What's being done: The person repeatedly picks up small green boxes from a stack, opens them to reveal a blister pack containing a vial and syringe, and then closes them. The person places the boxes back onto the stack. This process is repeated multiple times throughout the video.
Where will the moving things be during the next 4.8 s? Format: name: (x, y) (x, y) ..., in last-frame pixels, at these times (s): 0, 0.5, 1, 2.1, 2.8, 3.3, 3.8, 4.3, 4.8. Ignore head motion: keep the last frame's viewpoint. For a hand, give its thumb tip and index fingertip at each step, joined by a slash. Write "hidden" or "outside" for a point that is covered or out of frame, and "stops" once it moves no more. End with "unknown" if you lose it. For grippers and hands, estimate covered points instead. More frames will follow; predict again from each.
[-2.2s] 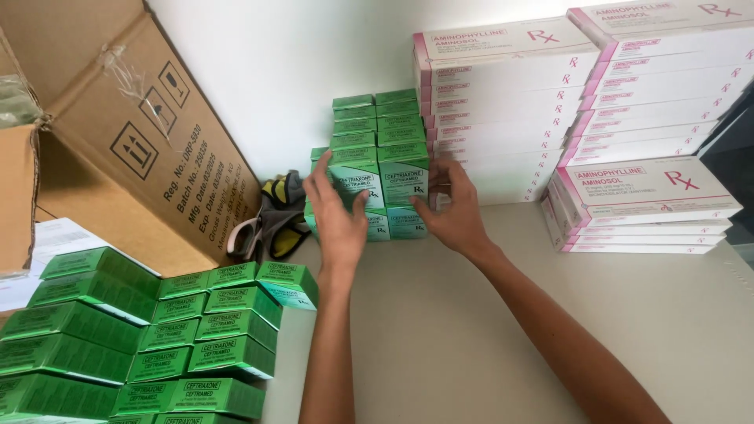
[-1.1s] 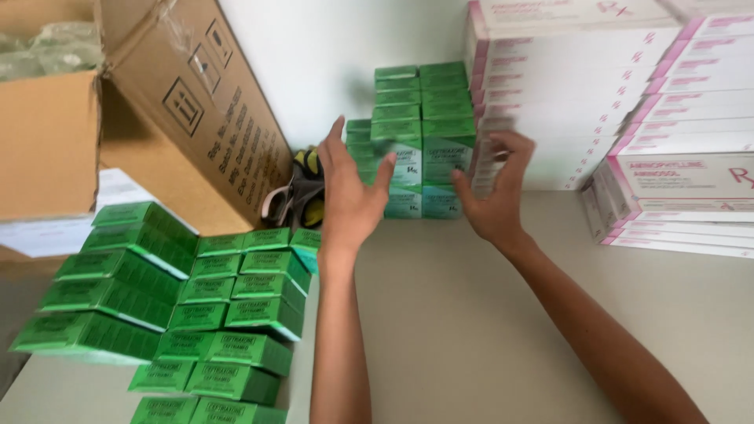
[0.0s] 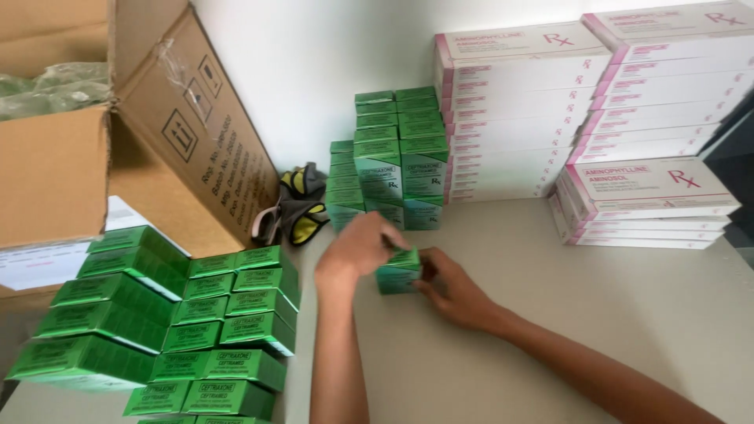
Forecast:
small green ceftriaxone box: (399, 271) (494, 259) (501, 255) (502, 250) (511, 257) (512, 259) (517, 260) stops
white plastic tray with vial and ampoule: hidden hidden hidden hidden hidden (483, 243) (485, 237) (478, 233) (471, 219)
folded white paper leaflet: hidden hidden hidden hidden hidden hidden (475, 243) (468, 240) (448, 220)
left hand: (383, 253)/(405, 246) (474, 256)/(501, 240) (483, 251)/(498, 246) (474, 243)/(480, 239) (480, 252)/(480, 254) (480, 251)/(479, 257) (462, 235)/(458, 240) (470, 237)/(456, 243) (450, 219)/(440, 218)
right hand: (416, 284)/(415, 264) (498, 275)/(501, 252) (495, 275)/(497, 254) (510, 259)/(505, 234) (523, 252)/(526, 242) (523, 252)/(523, 245) (530, 248)/(525, 247) (528, 249)/(526, 246) (534, 245)/(532, 246)

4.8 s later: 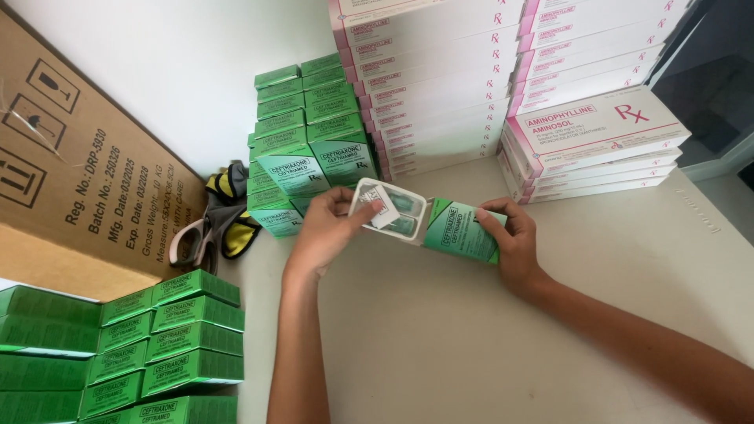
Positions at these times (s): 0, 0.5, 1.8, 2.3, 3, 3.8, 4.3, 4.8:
small green ceftriaxone box: (463, 232) (473, 201) (448, 239) (465, 230) (464, 211) (444, 259) (441, 279) (441, 279)
white plastic tray with vial and ampoule: (389, 211) (410, 259) (420, 277) (420, 277) (427, 264) (415, 256) (426, 249) (426, 255)
folded white paper leaflet: (379, 206) (404, 251) hidden hidden hidden (407, 243) (418, 237) (418, 243)
left hand: (380, 205)/(371, 204) (402, 247)/(396, 237) (448, 252)/(448, 227) (454, 242)/(450, 208) (432, 309)/(421, 220) (420, 296)/(397, 220) (431, 287)/(409, 208) (434, 274)/(425, 215)
right hand: (481, 214)/(480, 215) (490, 214)/(495, 197) (476, 262)/(491, 221) (501, 249)/(482, 208) (449, 240)/(492, 187) (435, 285)/(449, 232) (452, 253)/(455, 222) (438, 274)/(427, 233)

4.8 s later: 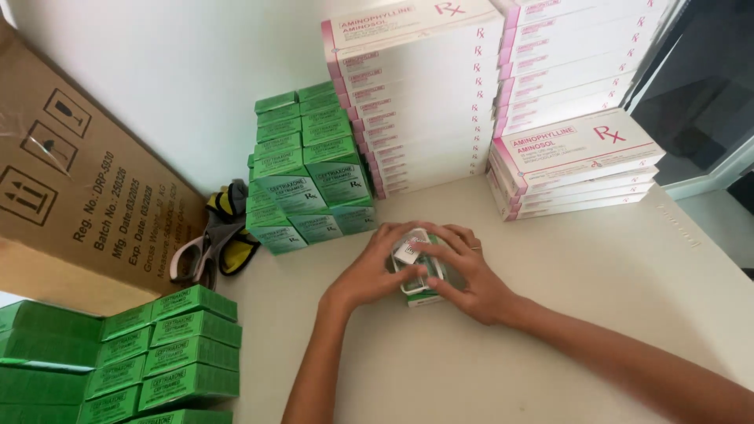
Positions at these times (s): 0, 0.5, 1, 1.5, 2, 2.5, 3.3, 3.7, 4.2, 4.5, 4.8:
white plastic tray with vial and ampoule: (417, 261) (419, 254) (418, 243) stops
folded white paper leaflet: (410, 250) (419, 254) (426, 252) (428, 259) (423, 258) (425, 262) (427, 266) (437, 255) (437, 269) (443, 258) (434, 281)
left hand: (426, 280)/(417, 224) (421, 270)/(418, 232) (429, 272)/(417, 245) (431, 278)/(420, 248) (423, 276)/(417, 246) (428, 284)/(417, 247) (425, 276)/(420, 253) (428, 274)/(429, 258) (438, 282)/(426, 264) stops
right hand: (429, 280)/(418, 241) (433, 279)/(423, 254) (433, 271)/(430, 241) (436, 269)/(436, 246) (433, 271)/(435, 248) (435, 272)/(435, 252) (442, 262)/(441, 262) (453, 247)/(452, 248) (449, 262)/(447, 259) (454, 256)/(450, 252) (447, 288)/(440, 260)

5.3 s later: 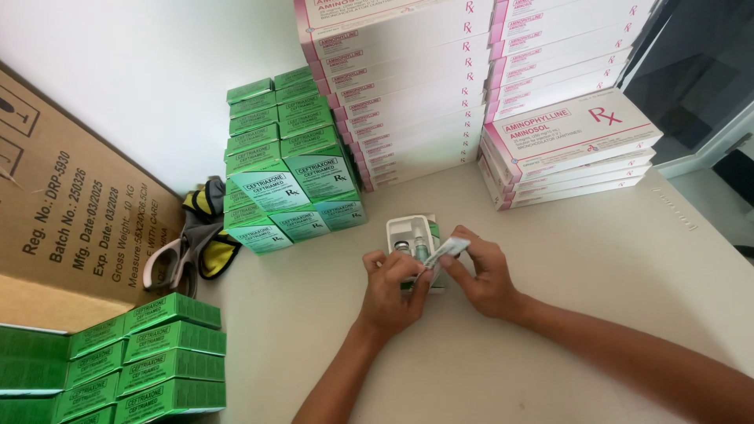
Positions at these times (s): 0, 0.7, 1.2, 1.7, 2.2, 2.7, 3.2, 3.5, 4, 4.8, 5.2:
white plastic tray with vial and ampoule: (411, 243) (411, 243) (411, 243) (411, 243) (406, 243) (408, 242) (415, 251) (416, 252) stops
folded white paper leaflet: (444, 254) (432, 282) (415, 258) (424, 261) (446, 232) (443, 226) (453, 228) stops
left hand: (427, 272)/(416, 266) (424, 277)/(422, 276) (409, 266)/(411, 269) (414, 276)/(410, 255) (396, 250)/(382, 238) (394, 236)/(385, 215) (403, 249)/(390, 228) (405, 250)/(390, 229) (411, 256)/(397, 225) stops
right hand: (447, 267)/(444, 260) (443, 283)/(446, 291) (432, 277)/(439, 250) (438, 265)/(445, 253) (447, 243)/(453, 231) (454, 231)/(446, 218) (419, 282)/(419, 246) stops

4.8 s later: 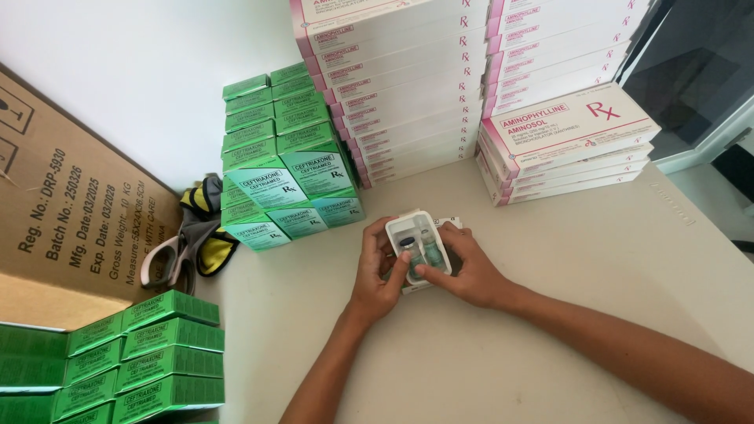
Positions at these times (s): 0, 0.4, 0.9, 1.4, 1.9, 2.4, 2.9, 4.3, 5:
white plastic tray with vial and ampoule: (418, 247) (419, 248) (418, 246) (418, 248) (421, 248) (424, 249) (425, 249) (397, 235) (394, 229)
left hand: (408, 253)/(395, 220) (411, 256)/(398, 221) (410, 254)/(397, 221) (416, 260)/(398, 221) (419, 258)/(402, 220) (418, 258)/(403, 220) (419, 258)/(407, 219) (395, 250)/(373, 215) (389, 241)/(367, 213)
right hand: (419, 273)/(419, 245) (420, 274)/(420, 246) (429, 255)/(423, 248) (426, 259)/(423, 255) (432, 246)/(429, 256) (434, 253)/(423, 251) (435, 244)/(423, 249) (439, 245)/(425, 253) (451, 240)/(448, 216)

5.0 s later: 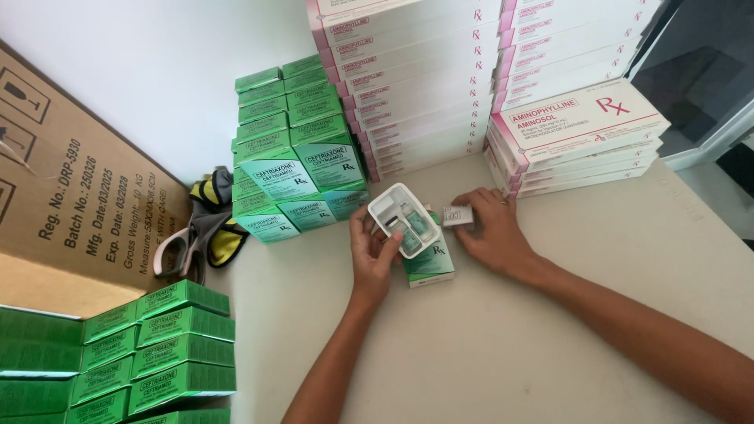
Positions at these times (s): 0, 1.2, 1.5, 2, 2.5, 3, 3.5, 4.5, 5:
small green ceftriaxone box: (426, 256) (425, 269) (425, 248) (441, 221) (440, 223) (447, 224) (449, 224) (446, 230) (443, 228)
white plastic tray with vial and ampoule: (403, 220) (410, 240) (376, 225) (373, 219) (386, 218) (393, 220) (394, 224) (405, 230) (402, 229)
folded white paper leaflet: (457, 216) (419, 241) (379, 224) (378, 217) (392, 218) (398, 223) (400, 226) (414, 231) (412, 229)
left hand: (399, 232)/(376, 204) (414, 247)/(395, 208) (376, 229)/(348, 208) (371, 224)/(338, 208) (385, 227)/(350, 208) (393, 231)/(357, 208) (395, 232)/(368, 207) (414, 234)/(394, 209) (412, 233)/(393, 206)
right hand: (459, 232)/(456, 208) (428, 267)/(418, 228) (420, 292)/(426, 211) (455, 249)/(444, 196) (451, 246)/(425, 215) (448, 246)/(434, 205) (449, 243)/(442, 196) (447, 250)/(430, 212) (444, 250)/(426, 237)

